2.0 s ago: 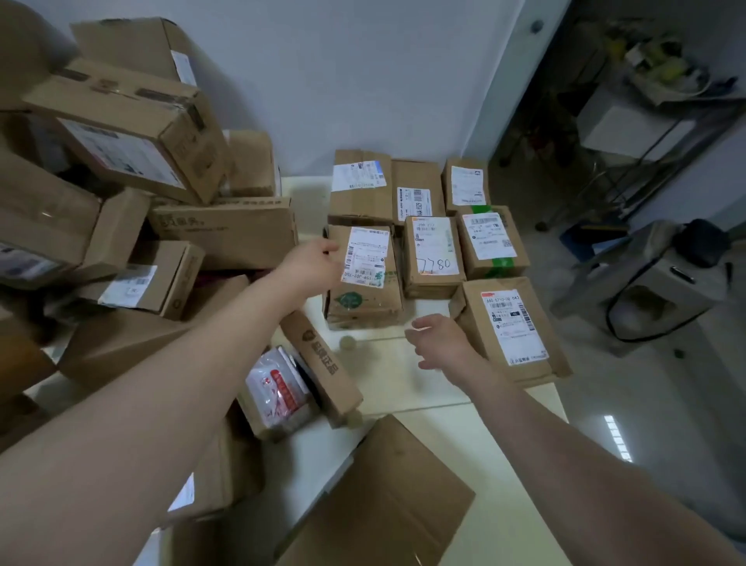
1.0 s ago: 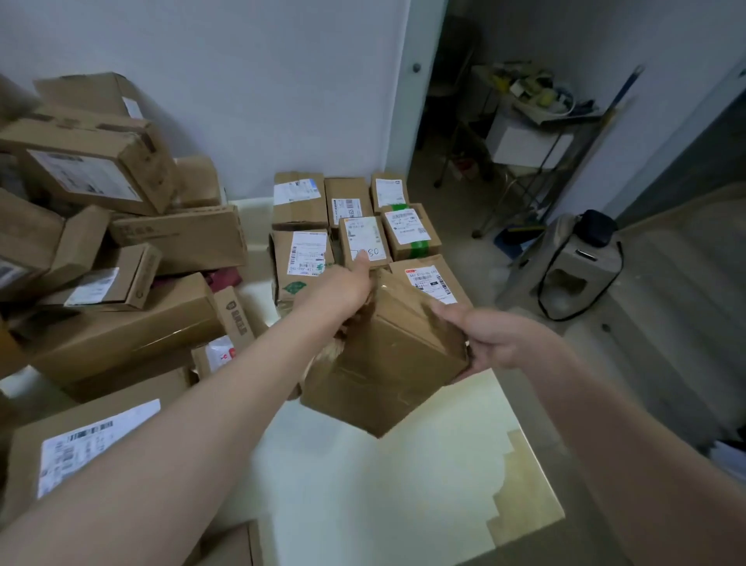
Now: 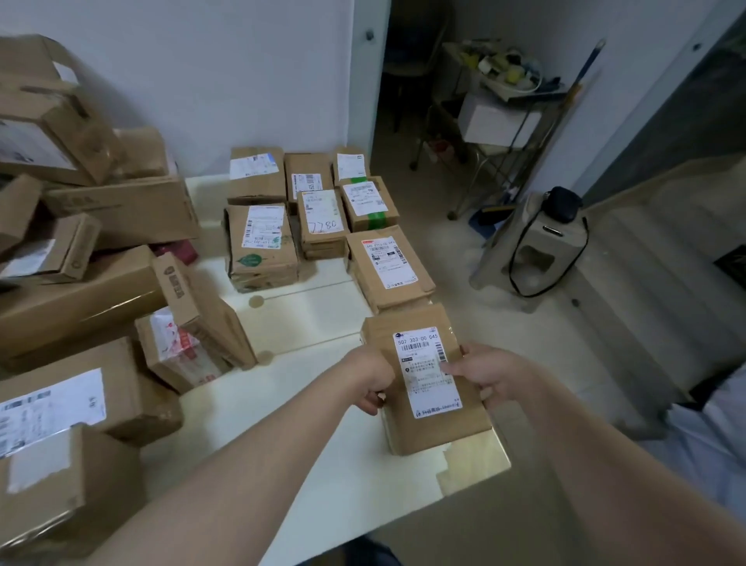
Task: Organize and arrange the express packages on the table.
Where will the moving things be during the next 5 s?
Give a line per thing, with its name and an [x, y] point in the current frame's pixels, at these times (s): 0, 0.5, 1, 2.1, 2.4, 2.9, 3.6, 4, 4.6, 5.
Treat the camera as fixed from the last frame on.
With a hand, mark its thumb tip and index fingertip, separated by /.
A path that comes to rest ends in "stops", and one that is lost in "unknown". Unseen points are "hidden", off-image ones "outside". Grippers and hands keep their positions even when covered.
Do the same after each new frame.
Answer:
wide brown box with clear tape and white label: [425, 376] [419, 379] [419, 379] [434, 390] [460, 368] stops
flat brown box with dark printed logo and text: [204, 309] [255, 311] [299, 312] [329, 316] stops
small box with red-and-white tape: [181, 347] [181, 347] [181, 347] [181, 347] [169, 365] [249, 304] [294, 344] stops
brown box with dark tape strips and red-cornered label: [49, 134] [49, 134] [49, 134] [49, 134] [49, 134] [49, 134] [49, 134] [49, 134] outside outside
brown box with red-and-white tape marked 1817: [140, 154] [140, 154] [140, 154] [140, 154] [140, 154] [140, 154] [140, 154] [127, 153] [108, 152] [109, 159]
left hand: [381, 380]/[382, 387] [250, 270]/[197, 229] [259, 340]/[280, 306] [311, 342]/[305, 335] [199, 309]/[157, 287] [186, 324]/[201, 328] [183, 244]/[181, 222] [117, 124]/[129, 92] [88, 164]/[61, 146] [100, 150]/[75, 151]
right hand: [437, 368]/[442, 366] [374, 279]/[374, 276] [299, 293]/[298, 308] [389, 374]/[412, 317] [279, 322]/[290, 303] [251, 305]/[253, 307] [254, 274]/[258, 268] [180, 170]/[194, 166] [145, 163]/[167, 176] [120, 149]/[160, 192]

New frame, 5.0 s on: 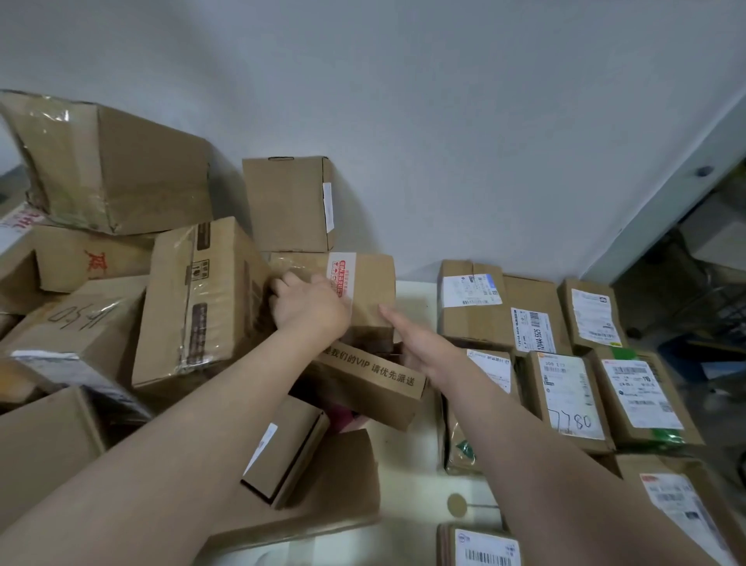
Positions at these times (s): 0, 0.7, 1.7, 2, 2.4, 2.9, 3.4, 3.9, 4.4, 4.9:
brown box with dark tape strips and red-cornered label: [200, 303] [233, 316] [241, 330] [241, 330] [241, 330] [241, 330] [241, 330] [241, 330] [241, 330] [235, 347]
brown box with red-and-white tape marked 1817: [344, 292] [425, 277] [405, 289] [401, 294] stops
flat brown box with VIP print: [364, 383] [364, 383] [364, 383] [364, 383] [366, 423] [458, 411] [411, 423] [393, 419] [389, 424] [389, 424]
long brown taped box: [309, 492] [309, 492] [309, 492] [309, 492] [309, 492] [309, 492] [309, 492] [309, 492] [309, 509] [324, 525]
flat brown mailer box with small label: [280, 449] [280, 449] [280, 449] [280, 449] [280, 449] [280, 449] [280, 449] [280, 449] [200, 503] [146, 522]
right hand: [368, 299]/[376, 328] [445, 320]/[505, 268] [421, 326]/[430, 300] [424, 323]/[430, 307] [379, 413]/[388, 414] [514, 421]/[509, 427] [435, 459]/[442, 452] [440, 461]/[443, 447] [320, 509]/[342, 447] [323, 360]/[330, 369]

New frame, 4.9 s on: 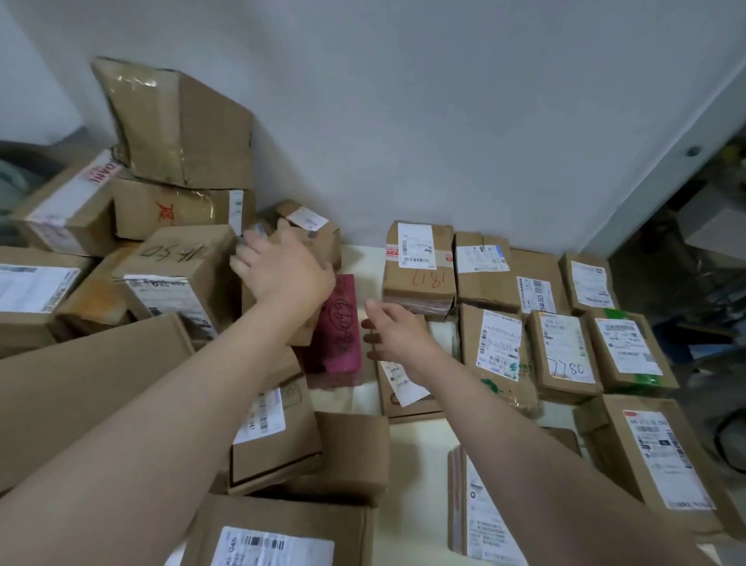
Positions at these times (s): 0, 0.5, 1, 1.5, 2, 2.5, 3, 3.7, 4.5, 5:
brown box with dark tape strips and red-cornered label: [280, 292] [365, 250] [423, 250] [415, 244] [365, 216] [336, 250] [349, 256] [358, 260] stops
slim brown box with label on its narrow side: [308, 228] [308, 228] [303, 220] [290, 223] [289, 233] [289, 234] [306, 239] [315, 245] stops
pink and brown box: [336, 330] [336, 330] [336, 330] [336, 330] [336, 330] [336, 330] [336, 330] [336, 330] [320, 335] [346, 347]
left hand: [325, 266]/[278, 223] [405, 298]/[400, 216] [339, 252]/[330, 225] [323, 232]/[315, 232] [303, 257]/[302, 246] [314, 242]/[309, 252] [316, 260]/[287, 236] [321, 282]/[300, 260] [298, 277]/[280, 299] [298, 267]/[325, 292]
right hand: [361, 297]/[363, 310] [405, 232]/[410, 251] [437, 245]/[435, 242] [431, 231]/[427, 236] [369, 211]/[398, 202] [352, 236]/[368, 245] [355, 274]/[364, 255] [354, 332]/[358, 342] [352, 315]/[330, 349] [368, 320]/[384, 323]

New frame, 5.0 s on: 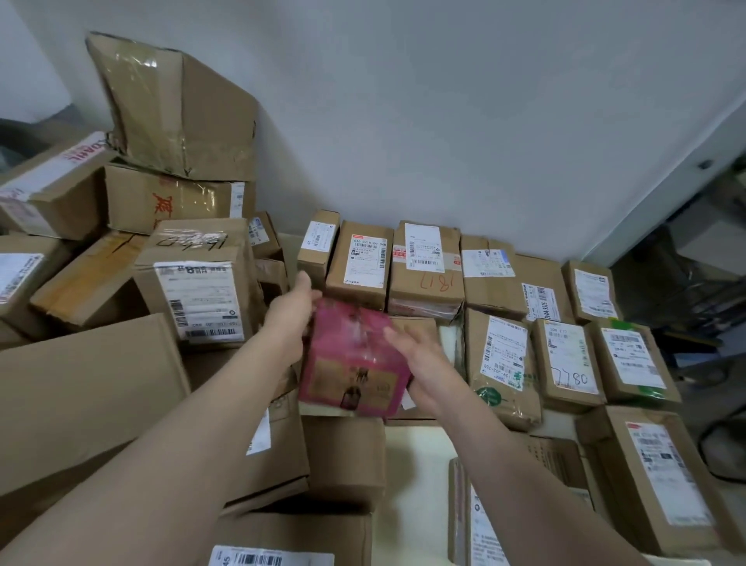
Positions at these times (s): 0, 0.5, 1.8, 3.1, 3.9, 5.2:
pink and brown box: [354, 357] [356, 344] [376, 358] stops
long brown taped box: [340, 461] [340, 461] [339, 449] [441, 558] outside outside
flat brown mailer box with small label: [262, 438] [262, 438] [243, 377] [281, 364] stops
left hand: [304, 269]/[330, 295] [320, 317]/[320, 322] [323, 417]/[345, 380] [324, 403]/[326, 418] outside outside
right hand: [377, 327]/[390, 329] [371, 328]/[393, 314] [339, 479]/[376, 436] outside/[561, 544] outside outside

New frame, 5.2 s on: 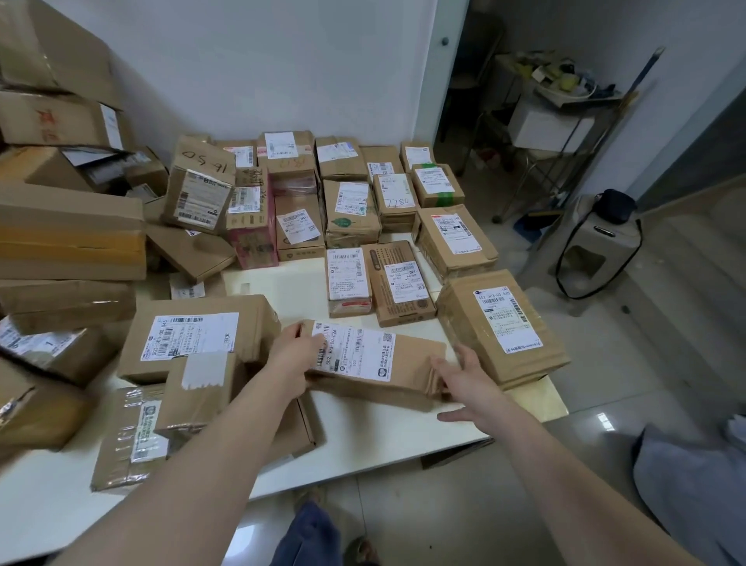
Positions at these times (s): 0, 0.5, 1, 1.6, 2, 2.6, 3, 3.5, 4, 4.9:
long brown taped box: [373, 362] [408, 373] [416, 373] [436, 355] [453, 337] stops
brown box marked 16-50: [199, 184] [199, 184] [199, 184] [199, 184] [199, 184] [202, 170] [212, 129] [288, 248] [289, 269] [287, 274]
medium brown box with large shipping label: [198, 335] [198, 335] [198, 335] [198, 335] [198, 335] [198, 335] [198, 335] [198, 335] [198, 335] [221, 322]
left hand: [319, 338]/[321, 326] [387, 300]/[380, 286] [395, 288]/[395, 297] [437, 318]/[409, 275] [304, 243]/[275, 210] [187, 191]/[168, 167] [188, 124]/[175, 109] [258, 227]/[254, 228] [264, 256]/[266, 253] [183, 260]/[173, 245]
right hand: [431, 357]/[446, 351] [442, 393]/[456, 413] [448, 398]/[465, 420] [453, 366]/[476, 388] [370, 276]/[384, 267] [228, 196]/[250, 177] [235, 130]/[251, 126] [304, 221]/[318, 210] [297, 272]/[312, 250] [257, 306]/[274, 321]

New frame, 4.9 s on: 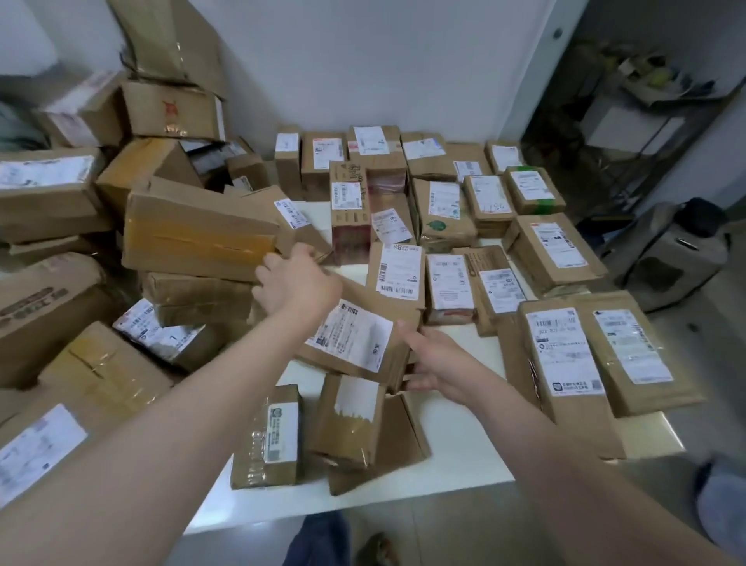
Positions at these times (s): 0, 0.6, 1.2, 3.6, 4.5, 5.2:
medium brown box with large shipping label: [353, 333] [482, 385] [487, 416] [522, 409] stops
small brown box with blue-topped white label: [349, 420] [349, 420] [349, 420] [348, 347] [347, 384] [351, 390]
left hand: [323, 268]/[308, 250] [522, 302]/[522, 276] [465, 363]/[462, 316] [365, 364]/[338, 296] [327, 381]/[334, 386] [310, 239]/[320, 219]
right hand: [392, 319]/[395, 332] [520, 400]/[517, 419] [496, 432]/[532, 393] [421, 449]/[415, 455] [370, 382]/[383, 379] [326, 275]/[334, 265]

